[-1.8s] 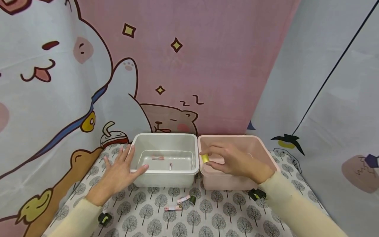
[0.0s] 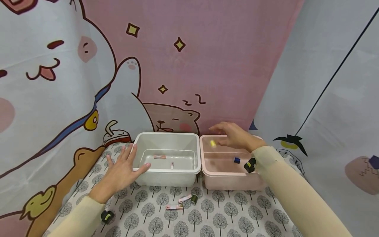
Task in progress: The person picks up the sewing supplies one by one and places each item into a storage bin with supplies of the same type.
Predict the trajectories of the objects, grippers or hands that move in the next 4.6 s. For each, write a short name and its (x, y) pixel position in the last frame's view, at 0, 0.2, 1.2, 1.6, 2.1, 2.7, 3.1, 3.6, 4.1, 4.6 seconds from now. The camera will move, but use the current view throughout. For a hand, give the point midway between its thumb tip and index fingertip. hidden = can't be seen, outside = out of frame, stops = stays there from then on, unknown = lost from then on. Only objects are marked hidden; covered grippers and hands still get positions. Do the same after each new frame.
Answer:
yellow thread spool: (213, 143) (212, 159) stops
right hand: (218, 136) (218, 137) (217, 142) (215, 148) (213, 155) (207, 166) (202, 174) (195, 188) (187, 203) (182, 211)

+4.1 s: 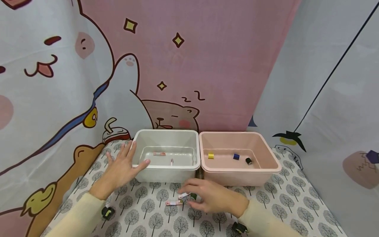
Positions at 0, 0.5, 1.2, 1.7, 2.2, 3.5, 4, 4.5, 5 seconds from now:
pink and white sewing clip: (174, 203) (174, 203) (173, 204) (173, 205) (172, 206) (177, 199) (177, 193) (177, 185) (177, 174)
right hand: (187, 199) (181, 207) (178, 208) (177, 206) (178, 207) (184, 201) (184, 196) (183, 187) (184, 176)

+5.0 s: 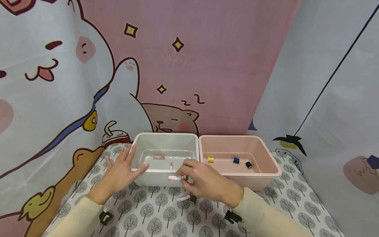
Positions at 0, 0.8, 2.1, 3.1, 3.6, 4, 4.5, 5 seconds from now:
pink and white sewing clip: (176, 178) (176, 157) (171, 136) (174, 161) stops
right hand: (183, 180) (183, 159) (178, 137) (177, 136) (180, 141) (181, 146) (183, 156) (184, 170)

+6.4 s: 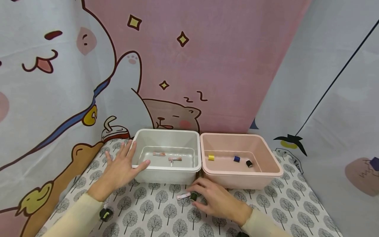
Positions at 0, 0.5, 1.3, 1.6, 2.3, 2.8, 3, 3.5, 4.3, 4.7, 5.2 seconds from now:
dark green thread spool: (194, 196) (194, 196) (194, 196) (194, 196) (194, 197) (194, 197) (194, 196) (196, 193) (197, 190) (198, 186) (206, 172)
right hand: (193, 198) (196, 199) (196, 199) (197, 199) (197, 200) (197, 199) (197, 199) (199, 197) (201, 194) (202, 188) (211, 175)

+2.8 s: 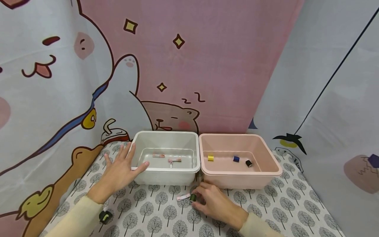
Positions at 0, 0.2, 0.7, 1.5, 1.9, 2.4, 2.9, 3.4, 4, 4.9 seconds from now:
dark green thread spool: (193, 197) (193, 197) (195, 194) (195, 191) (196, 187) (204, 173) (214, 154) (219, 140) (224, 135) (224, 163)
right hand: (197, 200) (197, 200) (199, 198) (199, 194) (200, 189) (209, 176) (219, 157) (224, 142) (229, 137) (227, 142)

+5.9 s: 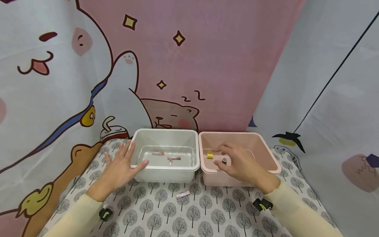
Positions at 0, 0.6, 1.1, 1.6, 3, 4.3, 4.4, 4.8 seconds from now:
right hand: (217, 158) (210, 168) (202, 180) (196, 190) (187, 200) (190, 199) stops

